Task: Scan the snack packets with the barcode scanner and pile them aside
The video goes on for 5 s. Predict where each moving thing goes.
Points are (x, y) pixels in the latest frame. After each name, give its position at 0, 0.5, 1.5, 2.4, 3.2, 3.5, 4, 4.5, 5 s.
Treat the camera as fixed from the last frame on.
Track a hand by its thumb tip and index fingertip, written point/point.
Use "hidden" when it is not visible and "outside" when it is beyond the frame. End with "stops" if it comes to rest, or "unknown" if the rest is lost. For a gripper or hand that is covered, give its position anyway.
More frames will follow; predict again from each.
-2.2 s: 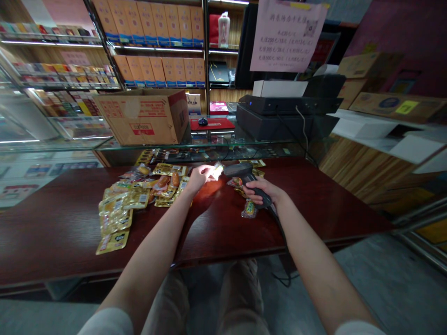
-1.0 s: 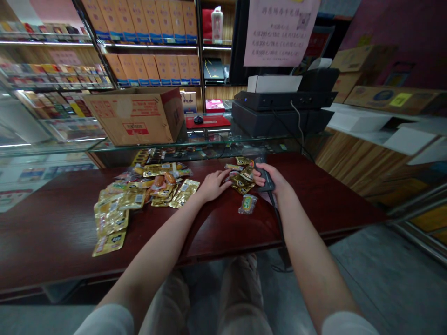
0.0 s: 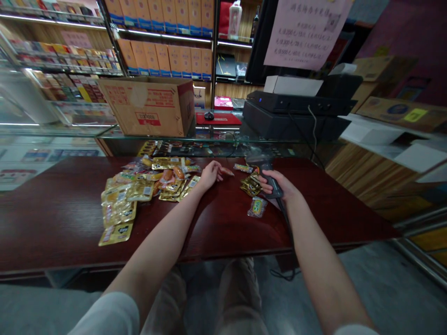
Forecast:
black handheld barcode scanner: (270, 179) (267, 177) (270, 175) (279, 176) (259, 176) (267, 175) (276, 177) (267, 179) (275, 177)
small red snack packet: (226, 170) (224, 161) (217, 161) hidden hidden hidden hidden hidden hidden
small green and yellow snack packet: (242, 168) (242, 168) (242, 168) (245, 169) (216, 171) (207, 168) (193, 174) stops
gold foil snack packet: (250, 186) (250, 186) (250, 186) (250, 186) (250, 186) (250, 186) (250, 186) (239, 184) (231, 177)
left hand: (218, 167)/(221, 168) (224, 170)/(220, 165) (214, 169)/(218, 164) (241, 171)/(242, 165) (215, 177)/(216, 170) (206, 174)/(203, 168) (250, 194)/(252, 177) (238, 192)/(236, 177) (226, 182)/(224, 178)
right hand: (261, 172)/(260, 173) (259, 174)/(257, 174) (264, 166)/(261, 170) (273, 161)/(272, 167) (253, 172)/(250, 180) (261, 167)/(256, 171) (271, 167)/(270, 167) (259, 170)/(255, 169) (271, 164)/(265, 165)

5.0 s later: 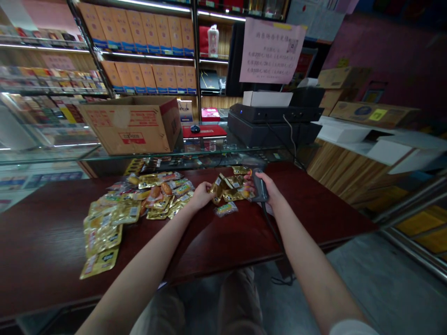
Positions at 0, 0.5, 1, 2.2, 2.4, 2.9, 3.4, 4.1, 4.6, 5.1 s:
black handheld barcode scanner: (259, 184) (247, 188) (256, 185) (247, 186) (247, 186) (257, 187) (266, 185) (251, 186) (246, 188) (258, 185)
gold foil snack packet: (219, 188) (212, 179) (184, 181) (178, 181) (178, 181) (178, 181) (178, 181) (178, 181) (178, 181) hidden
clear snack packet with green label: (226, 209) (226, 209) (226, 209) (209, 182) (210, 182) (187, 178) hidden hidden hidden hidden
gold foil snack packet: (234, 183) (234, 183) (234, 183) (234, 183) (234, 183) (234, 183) (234, 183) (213, 177) (203, 181) (189, 182)
left hand: (215, 194)/(213, 189) (208, 186)/(210, 177) (182, 183)/(183, 174) (210, 188)/(201, 184) (210, 188)/(202, 185) (189, 185)/(191, 178) (219, 186)/(216, 181) (205, 182)/(199, 178) (194, 185)/(192, 176) (202, 189)/(195, 186)
right hand: (254, 173)/(249, 173) (239, 183)/(240, 188) (249, 174)/(248, 178) (241, 184)/(241, 187) (241, 184)/(241, 187) (248, 177)/(244, 180) (258, 172)/(255, 175) (244, 182)/(240, 184) (241, 187)/(240, 190) (250, 179)/(248, 182)

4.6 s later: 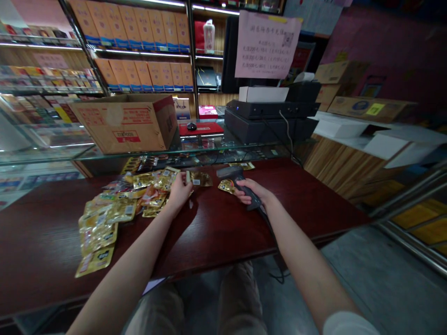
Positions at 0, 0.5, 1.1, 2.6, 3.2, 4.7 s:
black handheld barcode scanner: (242, 184) (254, 181) (260, 182) (247, 182) (255, 181) (254, 181)
gold foil snack packet: (199, 179) (185, 180) (193, 183) hidden hidden hidden
gold foil snack packet: (226, 186) (226, 186) (231, 188) (199, 181) (189, 181) (189, 181)
clear packet with orange snack: (243, 192) (243, 192) (243, 192) (243, 192) (232, 194) hidden
left hand: (190, 183)/(188, 174) (199, 186)/(192, 184) (224, 193)/(221, 184) (208, 194)/(211, 184) (226, 204)/(231, 190) (194, 185)/(193, 183)
right hand: (236, 183)/(235, 186) (246, 175)/(244, 178) (251, 170)/(249, 174) (240, 179)/(235, 178) (247, 173)/(244, 174) (247, 173)/(243, 175)

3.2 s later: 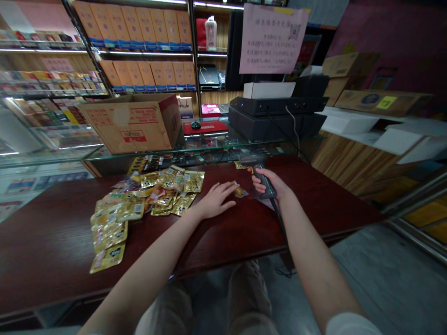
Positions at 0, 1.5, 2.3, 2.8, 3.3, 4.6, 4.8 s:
black handheld barcode scanner: (263, 179) (262, 178) (274, 173) (254, 182) (245, 183) (159, 197) (160, 201)
clear packet with orange snack: (240, 192) hidden (190, 187) stops
gold foil snack packet: (242, 165) (242, 165) (247, 170) (210, 177) (208, 179) (193, 183) (193, 183)
left hand: (233, 202)/(238, 188) (200, 184)/(200, 181) (240, 174)/(237, 169) (208, 182)/(205, 176) (204, 185)/(202, 177) (158, 191)/(168, 192) (159, 187)/(172, 194)
right hand: (255, 170)/(251, 171) (255, 171)/(250, 172) (267, 163)/(265, 166) (246, 176)/(240, 177) (239, 183)/(235, 186) (179, 210)/(187, 192) (204, 215)/(212, 204)

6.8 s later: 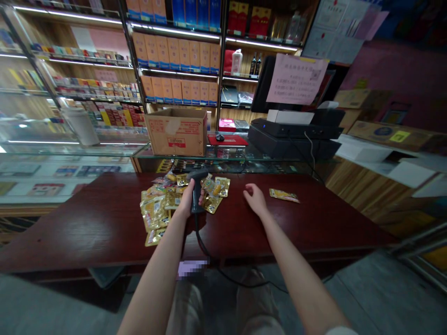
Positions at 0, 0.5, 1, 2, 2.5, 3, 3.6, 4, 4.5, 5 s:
black handheld barcode scanner: (197, 189) (202, 189) (206, 193) (203, 190) (200, 188) (203, 191) (210, 196) (211, 197) (200, 190) (201, 191)
gold foil snack packet: hidden hidden (224, 186) (224, 186) (224, 186) (231, 184) (240, 181) (238, 182) (259, 186) (264, 192)
gold foil snack packet: (222, 186) (222, 186) (233, 177) (229, 176) (264, 188) (273, 192) stops
left hand: (194, 177)/(202, 192) (201, 179)/(210, 190) (204, 181)/(211, 192) (200, 179)/(209, 194) (193, 177)/(204, 193) (199, 179)/(207, 196) (209, 183)/(215, 198) (210, 184)/(217, 197) (195, 178)/(205, 195) unknown
right hand: (245, 191)/(245, 187) (223, 193)/(227, 190) (228, 187)/(229, 187) (232, 187)/(232, 184) (254, 190)/(255, 183) (228, 183)/(233, 181) (238, 181)/(241, 175) (232, 182)/(235, 175) (248, 184)/(255, 177) (217, 198)/(219, 191)

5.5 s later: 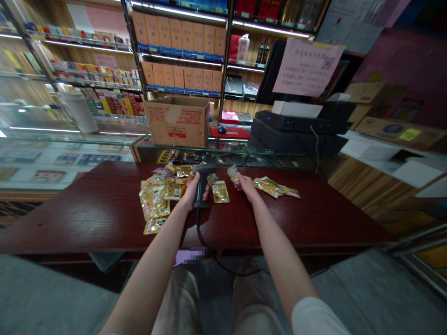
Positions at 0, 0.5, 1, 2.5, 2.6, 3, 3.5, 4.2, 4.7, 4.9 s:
black handheld barcode scanner: (202, 183) (208, 187) (212, 191) (201, 183) (203, 184) (206, 185) (198, 181) (176, 179) (192, 179) (202, 181)
gold foil snack packet: (221, 192) (221, 192) (221, 192) (235, 180) (237, 175) (229, 175) (257, 178) (255, 182) stops
clear packet with orange snack: (234, 174) (232, 176) (236, 176) (262, 184) stops
clear packet with orange snack: hidden hidden hidden (213, 178) (213, 178) (213, 178) (213, 178) (207, 178) (231, 172) (231, 174)
left hand: (199, 170)/(206, 185) (208, 174)/(213, 189) (212, 178)/(214, 195) (196, 171)/(207, 181) (199, 172)/(209, 184) (204, 171)/(212, 186) (197, 168)/(202, 182) (174, 166)/(183, 182) (191, 167)/(199, 184) (199, 168)/(206, 185)
right hand: (234, 172)/(234, 179) (232, 173)/(233, 175) (233, 175)/(235, 174) (238, 180)/(240, 175) (239, 176)/(240, 171) (233, 177)/(232, 173) (260, 177)/(262, 170) (209, 184)/(212, 173) (233, 171)/(231, 173) (234, 170)/(231, 171)

